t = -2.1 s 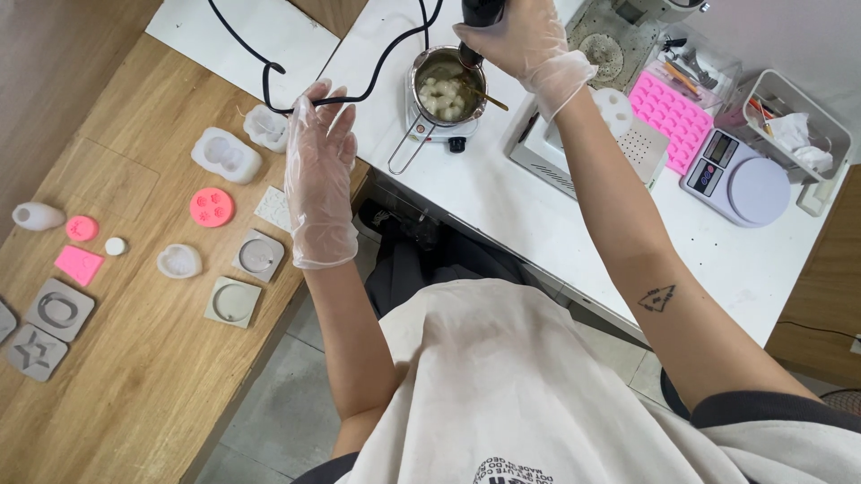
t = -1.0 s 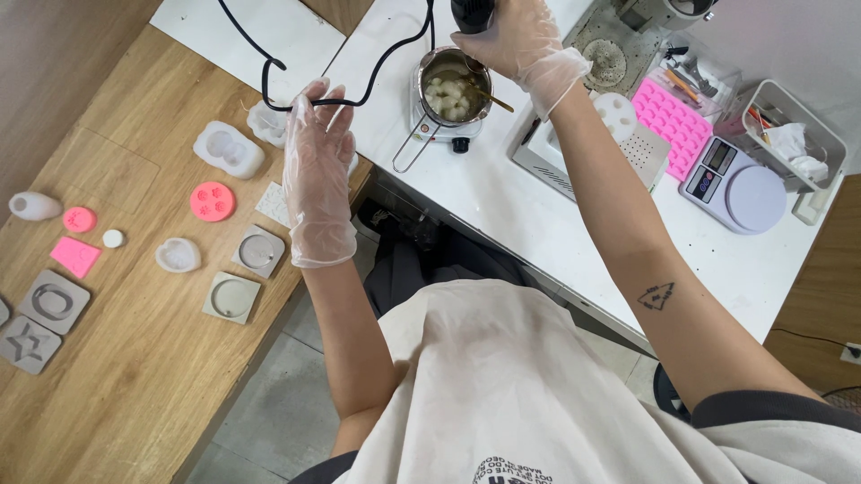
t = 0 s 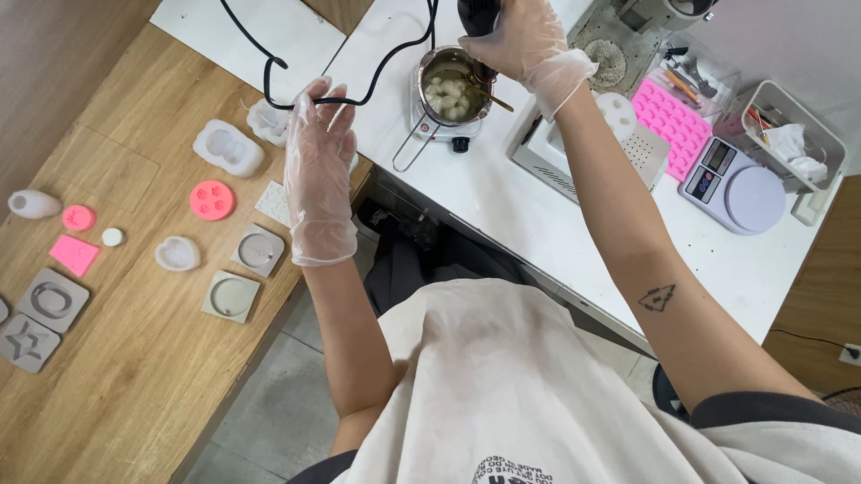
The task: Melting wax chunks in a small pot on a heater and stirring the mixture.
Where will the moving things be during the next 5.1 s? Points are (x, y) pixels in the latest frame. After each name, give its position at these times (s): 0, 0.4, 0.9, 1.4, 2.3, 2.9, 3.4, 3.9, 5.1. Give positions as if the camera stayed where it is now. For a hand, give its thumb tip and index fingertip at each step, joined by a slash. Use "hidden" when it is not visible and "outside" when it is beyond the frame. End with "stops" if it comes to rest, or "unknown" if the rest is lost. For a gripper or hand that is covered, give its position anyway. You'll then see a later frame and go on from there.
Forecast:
black heat gun with red nozzle: (480, 23) (482, 24) (473, 30) (433, 44) (432, 45) (433, 41) (445, 42) (471, 33) (495, 40)
left hand: (306, 103)/(323, 83) (306, 102)/(323, 84) (301, 103)/(321, 82) (275, 104)/(291, 85) (273, 104)/(289, 86) (273, 106)/(292, 87) (274, 108)/(294, 90) (287, 105)/(307, 85) (338, 93)/(356, 80)
right hand: (468, 42)/outside (469, 42)/outside (457, 52)/(473, 4) (434, 64)/(439, 26) (441, 71)/(447, 31) (440, 70)/(444, 29) (439, 74)/(444, 16) (452, 51)/(472, 1) (485, 34)/(499, 30)

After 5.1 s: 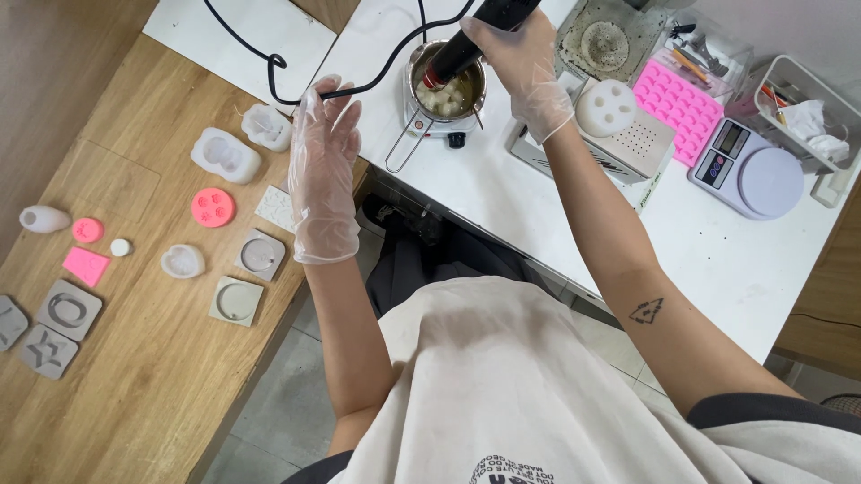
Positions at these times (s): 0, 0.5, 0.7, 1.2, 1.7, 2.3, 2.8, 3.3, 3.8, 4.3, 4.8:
black heat gun with red nozzle: (480, 32) (481, 30) (484, 29) (480, 34) (484, 17) (499, 28) (425, 28) (285, 47) (278, 100) (275, 74) (280, 70)
gold stirring spoon: (475, 109) (475, 109) (475, 109) (475, 109) (475, 109) (475, 109) (475, 109) (475, 109) (475, 109) (475, 109) (453, 92)
left hand: (313, 101)/(333, 86) (310, 101)/(330, 86) (309, 103)/(327, 86) (397, 87)/(344, 28) (512, 29)/outside (531, 26)/outside (454, 110)/outside (339, 67)/(303, 47) (305, 89)/(291, 104) (301, 83)/(281, 102) (338, 117)/(329, 129)
right hand: (469, 27)/(484, 21) (470, 26)/(485, 17) (467, 27)/(489, 17) (454, 48)/(475, 26) (469, 50)/(485, 38) (481, 48)/(491, 33) (393, 42)/(429, 26) (278, 73)/outside (450, 157)/(446, 148) (483, 173)/(499, 145) (474, 140)/(475, 130)

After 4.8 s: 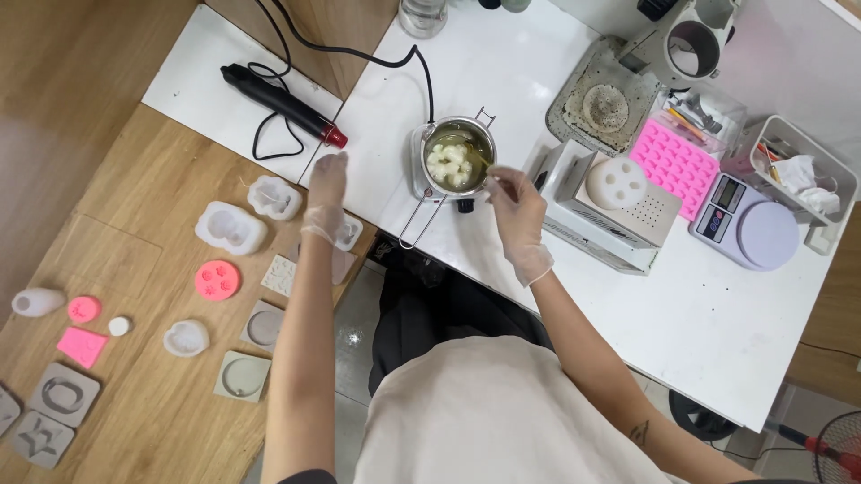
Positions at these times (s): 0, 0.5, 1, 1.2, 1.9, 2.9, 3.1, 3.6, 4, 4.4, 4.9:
gold stirring spoon: (483, 161) (477, 144) (482, 150) (450, 168) (477, 175) (486, 159) (467, 160) (468, 188) (492, 168) (458, 174) (488, 158)
left hand: (347, 151)/(335, 159) (433, 223)/(420, 192) (435, 219)/(424, 190) (435, 218)/(423, 189) (434, 219)/(425, 189) (430, 229)/(423, 199) (431, 229)/(424, 199) (433, 230)/(427, 198) (428, 233)/(423, 199) stops
right hand: (491, 179)/(491, 168) (506, 134)/(493, 137) (509, 152)/(495, 153) (466, 177)/(465, 178) (486, 183)/(487, 182) (500, 157)/(494, 151) (472, 169)/(469, 167) (485, 184)/(481, 191) (514, 165)/(505, 168) (478, 169)/(469, 171) (500, 155)/(491, 154)

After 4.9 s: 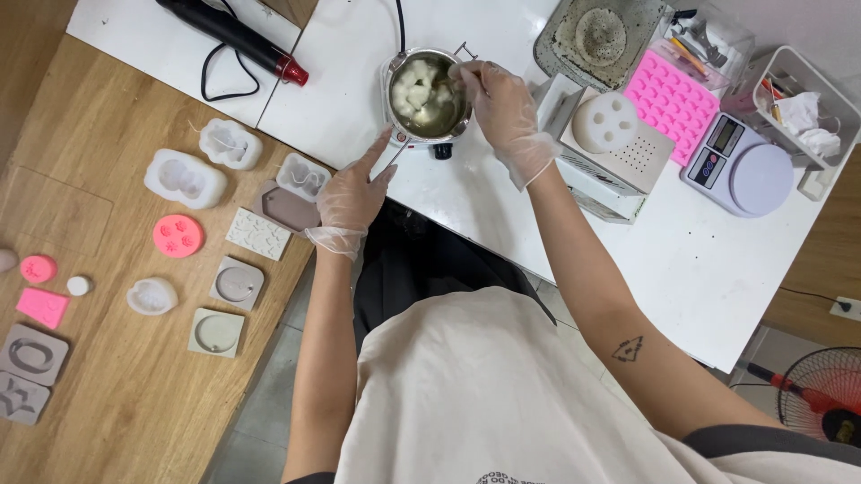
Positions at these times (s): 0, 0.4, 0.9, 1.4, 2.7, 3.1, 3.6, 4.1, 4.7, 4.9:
gold stirring spoon: (453, 81) (443, 123) (419, 106) (457, 88) (442, 131) (458, 103) (460, 90) (453, 77) (456, 80) (466, 79)
left hand: (391, 171)/(386, 130) (390, 170)/(385, 129) (394, 169)/(387, 131) (396, 162)/(387, 128) (399, 165)/(390, 129) (401, 163)/(391, 128) (405, 156)/(397, 117) (411, 154)/(405, 114) stops
right hand: (465, 76)/(456, 75) (455, 114)/(453, 115) (435, 109)/(435, 103) (475, 98)/(466, 93) (474, 148)/(444, 141) (483, 107)/(479, 104) (473, 94)/(478, 98) (476, 82)/(477, 80) (473, 76)/(476, 81) (482, 64)/(482, 72)

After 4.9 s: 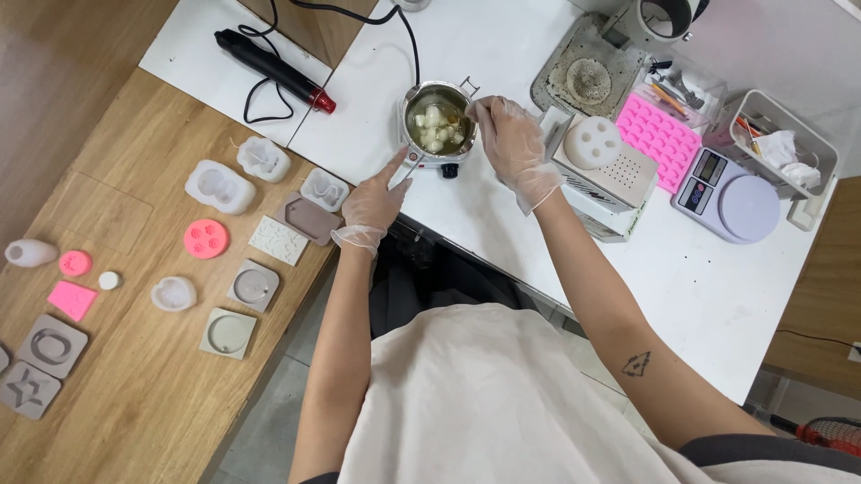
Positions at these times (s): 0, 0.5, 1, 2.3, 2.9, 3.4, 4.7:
gold stirring spoon: (460, 122) (465, 116) (451, 107) (456, 107) (446, 104) (438, 109) (435, 108)
right hand: (474, 110)/(475, 118) (473, 108)/(472, 116) (470, 99)/(466, 103) (467, 102)/(466, 106) (452, 98)/(458, 101) (449, 97)/(451, 98) (452, 97)/(442, 94)

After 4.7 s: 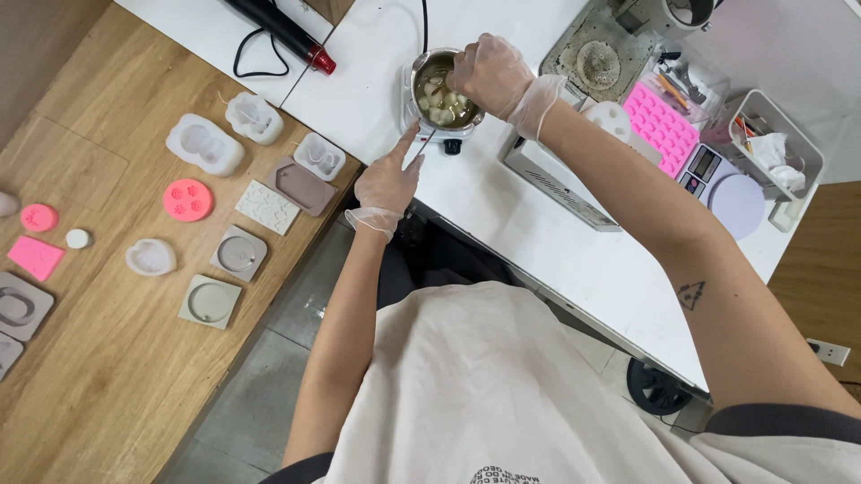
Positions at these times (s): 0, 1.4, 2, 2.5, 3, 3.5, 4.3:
gold stirring spoon: (449, 83) (453, 89) (449, 87) (448, 87) (473, 86) stops
right hand: (468, 74)/(458, 70) (461, 77)/(476, 77) (463, 78)/(476, 79) (460, 81)/(473, 82) (495, 89)/(499, 89) (486, 90)/(488, 84) (482, 89)/(478, 90)

